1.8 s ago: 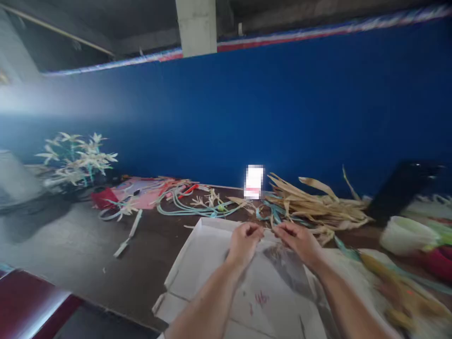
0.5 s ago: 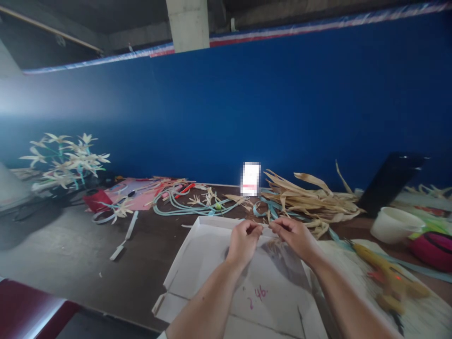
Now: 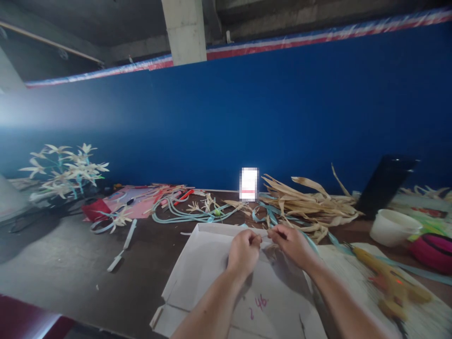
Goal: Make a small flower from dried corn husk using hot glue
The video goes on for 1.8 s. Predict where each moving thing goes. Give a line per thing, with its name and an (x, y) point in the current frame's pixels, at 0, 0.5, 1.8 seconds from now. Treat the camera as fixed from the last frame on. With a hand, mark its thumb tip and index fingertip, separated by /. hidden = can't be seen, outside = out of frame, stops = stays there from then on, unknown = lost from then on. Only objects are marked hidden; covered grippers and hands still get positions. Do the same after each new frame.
thin corn husk strip: (265, 234) (281, 217) (280, 218)
left hand: (258, 237)/(261, 245) (254, 237)/(258, 247) (250, 228)/(252, 235)
right hand: (269, 230)/(271, 240) (279, 219)/(279, 227) (283, 219)/(279, 219)

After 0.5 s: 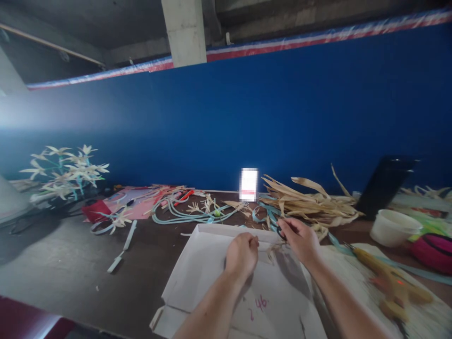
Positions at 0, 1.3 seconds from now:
left hand: (254, 237)/(258, 247) (250, 229)/(252, 235)

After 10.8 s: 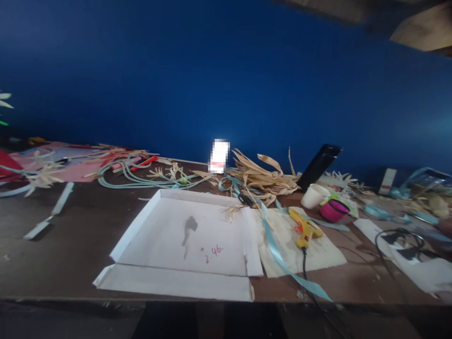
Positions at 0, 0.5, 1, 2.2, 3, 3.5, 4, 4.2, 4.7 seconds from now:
thin corn husk strip: hidden hidden hidden hidden hidden hidden hidden (226, 197) (250, 184)

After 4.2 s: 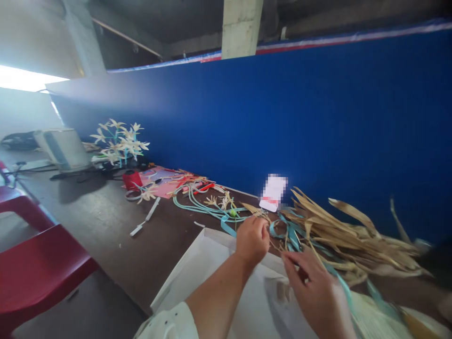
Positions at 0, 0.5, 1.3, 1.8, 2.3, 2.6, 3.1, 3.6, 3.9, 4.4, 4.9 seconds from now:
thin corn husk strip: (282, 251) (319, 244) (314, 248) (310, 245) (310, 245) (306, 245) (306, 245) (308, 245) (308, 244) (309, 246) (323, 248)
left hand: (264, 227)/(268, 224) (273, 236)/(274, 238) (277, 240)/(274, 243) (263, 223)/(265, 225) (275, 232)/(287, 228) (273, 221)/(282, 219) (262, 226)/(263, 227) (266, 225)/(265, 227) (254, 214)/(255, 217) (236, 216)/(238, 219) (256, 238)/(257, 240)
right hand: (289, 263)/(286, 258) (329, 250)/(326, 245) (323, 252)/(318, 245) (319, 251)/(315, 246) (317, 251)/(313, 246) (313, 251)/(310, 247) (314, 251)/(310, 246) (315, 251)/(312, 246) (315, 251)/(311, 246) (316, 251)/(313, 245) (335, 250)/(332, 244)

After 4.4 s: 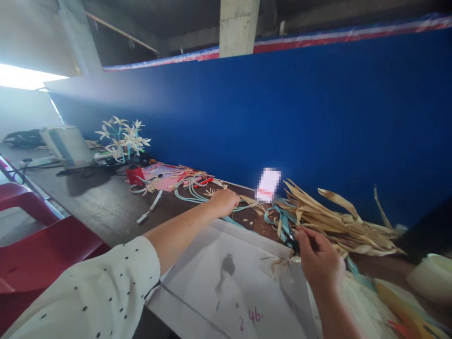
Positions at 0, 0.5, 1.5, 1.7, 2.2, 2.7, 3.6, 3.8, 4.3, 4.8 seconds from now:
white cardboard tray: (233, 289) (233, 289) (233, 289) (233, 289) (234, 292) (220, 314) (207, 331) (212, 324) (233, 286) (239, 281)
thin corn husk strip: (296, 228) (308, 229) (312, 230) (310, 230) (306, 229) (300, 228) (293, 230) stops
left hand: (232, 205)/(234, 208) (251, 224)/(252, 226) (278, 224)/(271, 229) (269, 225)/(264, 227) (248, 236)/(253, 237) (241, 249)/(243, 253) (231, 260)/(232, 266) (233, 253)/(236, 256) (246, 233)/(250, 232) (252, 230)/(255, 229)
right hand: (301, 232)/(300, 228) (317, 230)/(316, 227) (322, 232)/(317, 227) (319, 231)/(316, 227) (313, 230)/(312, 226) (306, 230)/(305, 227) (299, 230)/(297, 228) stops

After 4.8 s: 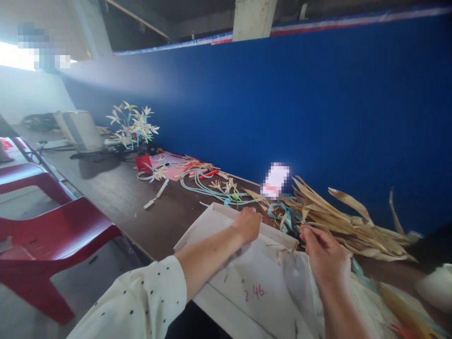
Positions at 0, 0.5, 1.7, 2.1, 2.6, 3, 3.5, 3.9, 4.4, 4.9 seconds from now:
thin corn husk strip: (299, 226) (298, 226) (324, 231) (320, 230) (317, 229) (321, 231) (315, 226) (300, 227) (342, 234) (391, 230)
left hand: (256, 223)/(259, 223) (220, 194)/(221, 196) (261, 219)/(262, 223) (264, 237)/(266, 239) (272, 240)/(272, 239) (267, 233)/(270, 234) (267, 229)/(269, 234) (269, 231)/(265, 235) (253, 221)/(255, 220) (254, 222)/(255, 219)
right hand: (306, 228)/(303, 225) (305, 229)/(303, 227) (331, 229)/(331, 225) (325, 227)/(325, 223) (324, 227)/(322, 224) (328, 227)/(327, 224) (322, 226)/(322, 224) (306, 231)/(304, 230) (349, 232)/(351, 231) (405, 238)/(404, 234)

